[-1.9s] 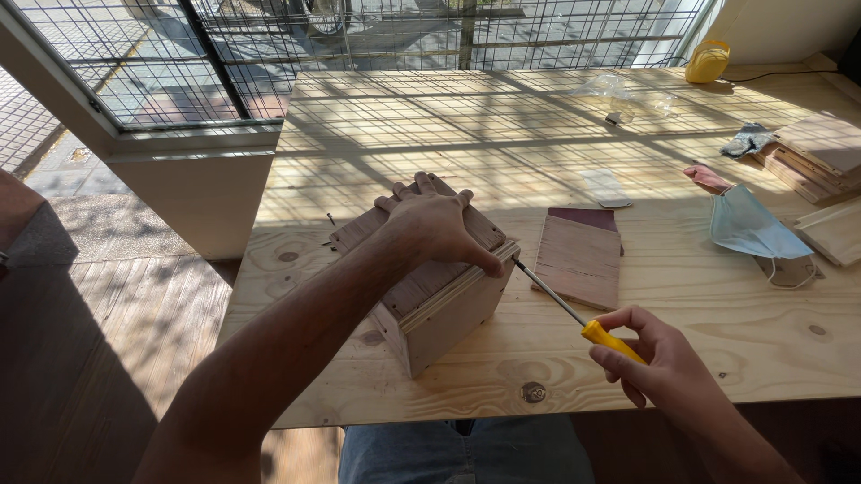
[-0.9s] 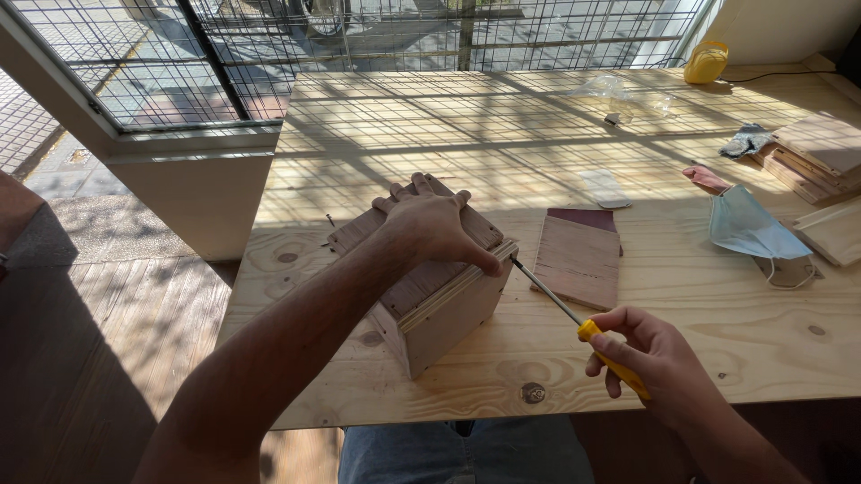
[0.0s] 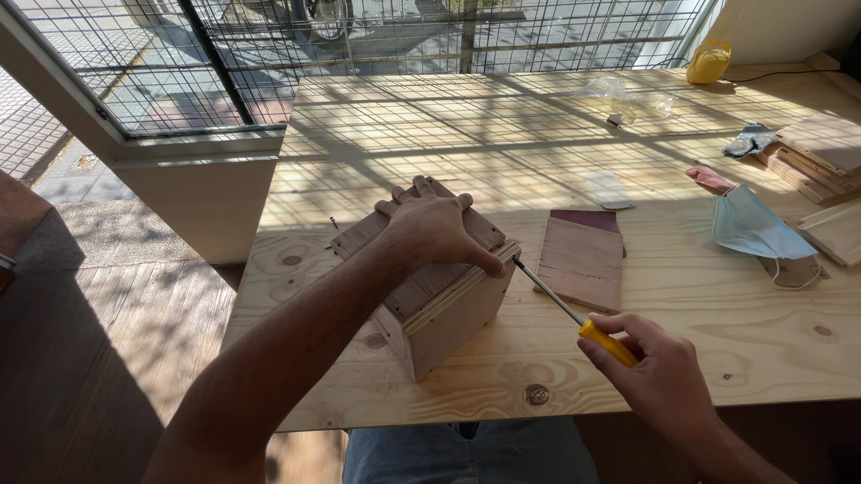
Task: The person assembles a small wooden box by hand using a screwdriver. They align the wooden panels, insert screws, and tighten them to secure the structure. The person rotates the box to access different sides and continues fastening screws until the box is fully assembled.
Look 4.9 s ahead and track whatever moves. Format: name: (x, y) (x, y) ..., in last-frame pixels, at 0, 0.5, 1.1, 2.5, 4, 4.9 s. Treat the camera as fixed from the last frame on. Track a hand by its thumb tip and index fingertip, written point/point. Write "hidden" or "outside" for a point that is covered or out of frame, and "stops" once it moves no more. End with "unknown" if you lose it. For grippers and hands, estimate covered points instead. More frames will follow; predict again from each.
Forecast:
right hand: (584, 346)/(591, 330) (583, 345)/(597, 326) (591, 347)/(593, 316) (584, 344)/(594, 332) (588, 338)/(588, 305) (598, 337)/(606, 305)

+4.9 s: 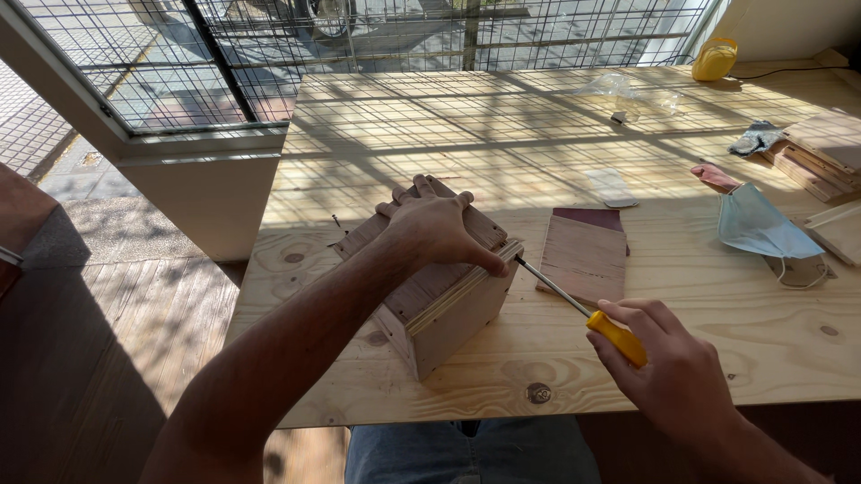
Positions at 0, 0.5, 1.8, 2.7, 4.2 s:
right hand: (597, 338)/(604, 306) (594, 347)/(594, 303) (607, 327)/(592, 316) (604, 321)/(588, 326) (593, 345)/(606, 323)

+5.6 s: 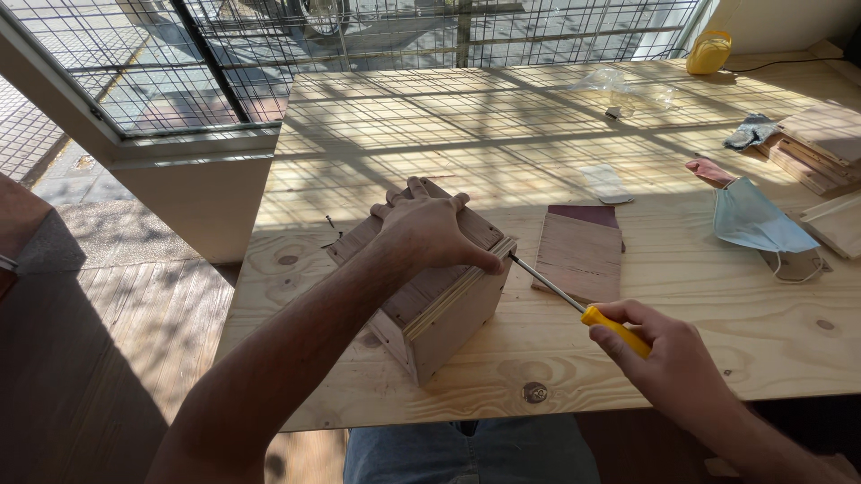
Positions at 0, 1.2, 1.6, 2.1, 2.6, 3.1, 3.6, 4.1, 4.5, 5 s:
yellow-handled screwdriver: (585, 312) (581, 314) (582, 314) (583, 313) (583, 312) (583, 309) (622, 280) (513, 212) stops
left hand: (504, 271)/(464, 193) (504, 270)/(471, 194) (504, 270)/(470, 193) (503, 269)/(470, 191) (506, 267)/(470, 188) (503, 270)/(471, 191) (504, 269)/(463, 184) (365, 292)/(409, 270) (414, 335)/(438, 317) (409, 335)/(431, 316)
right hand: (595, 332)/(595, 317) (587, 336)/(596, 308) (585, 343)/(599, 306) (587, 333)/(598, 307) (579, 350)/(598, 306) (592, 312)/(569, 307) (629, 301)/(624, 300) (493, 219)/(492, 226) (493, 221)/(493, 232) (493, 221)/(498, 240)

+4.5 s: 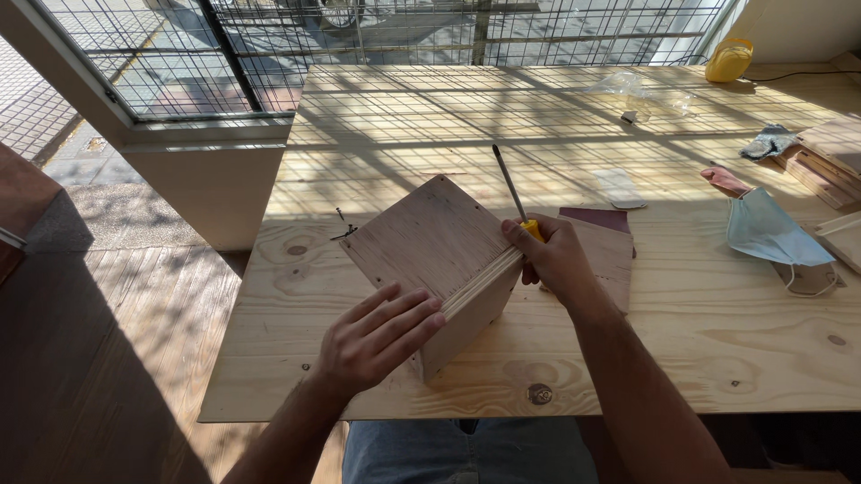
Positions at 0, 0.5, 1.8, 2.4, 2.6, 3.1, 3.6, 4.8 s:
yellow-handled screwdriver: (525, 221) (525, 221) hidden (504, 284) (504, 284) (504, 284) (504, 284) (512, 285)
black screw: hidden hidden hidden (421, 417) (429, 411) (450, 328) stops
left hand: (423, 336)/(448, 319) (419, 336)/(442, 318) (342, 248)/(351, 241) (431, 424)/(417, 405) (440, 420)/(427, 408) (447, 359)/(411, 298) (442, 340)/(430, 306) (449, 339)/(433, 305)
right hand: (505, 224)/(504, 235) (505, 224)/(509, 243) (513, 278)/(514, 278) (448, 433)/(436, 422) (446, 429)/(444, 411) (460, 347)/(465, 333) (455, 347)/(459, 334) (508, 294)/(520, 282)

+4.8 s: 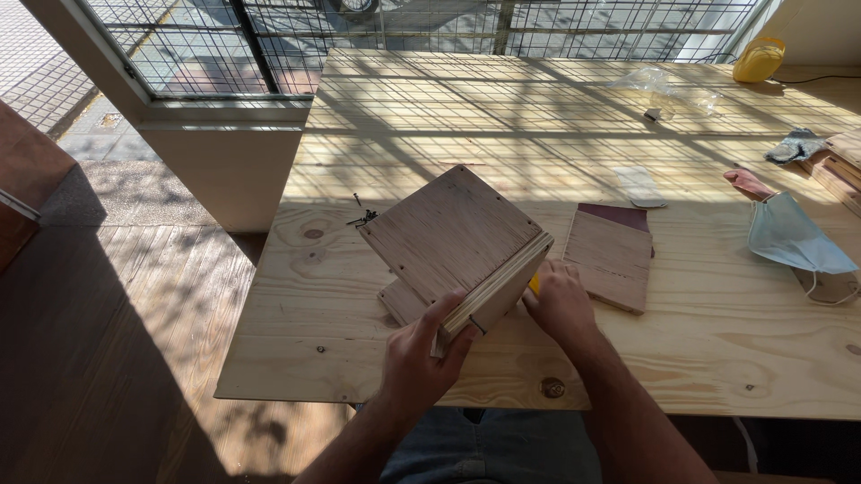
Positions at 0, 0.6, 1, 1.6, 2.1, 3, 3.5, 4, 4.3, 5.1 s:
yellow-handled screwdriver: (531, 280) (595, 360) (580, 395) (596, 404) (603, 400) (599, 400) (599, 398) (602, 402) (600, 401) (595, 397)
black screw: (476, 324) (476, 324) (480, 326) (494, 331) stops
left hand: (471, 330)/(457, 295) (473, 327)/(455, 285) (479, 323)/(458, 288) (493, 327)/(471, 298) (494, 328)/(470, 299) (496, 330)/(474, 302) stops
right hand: (525, 288)/(537, 276) (616, 387)/(608, 354) (611, 416)/(590, 395) (613, 454)/(618, 410) (629, 440)/(649, 399) (614, 448)/(641, 399) (617, 434)/(637, 402) (619, 435)/(630, 398) (612, 446)/(632, 400) (640, 409)/(608, 388)

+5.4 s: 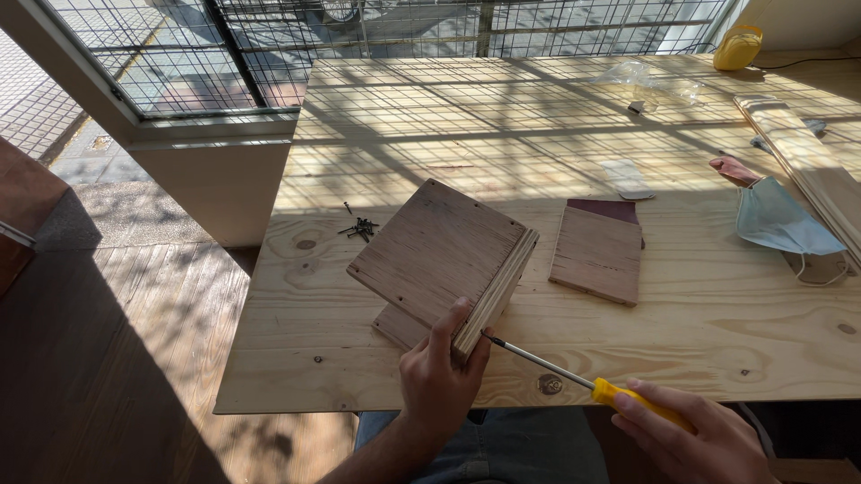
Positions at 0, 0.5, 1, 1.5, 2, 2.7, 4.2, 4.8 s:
right hand: (625, 415)/(624, 391) (601, 419)/(611, 397) (608, 413)/(626, 385) (603, 428)/(616, 395) (607, 420)/(627, 392) (622, 428)/(633, 377) (617, 442)/(624, 390) (611, 424)/(613, 387)

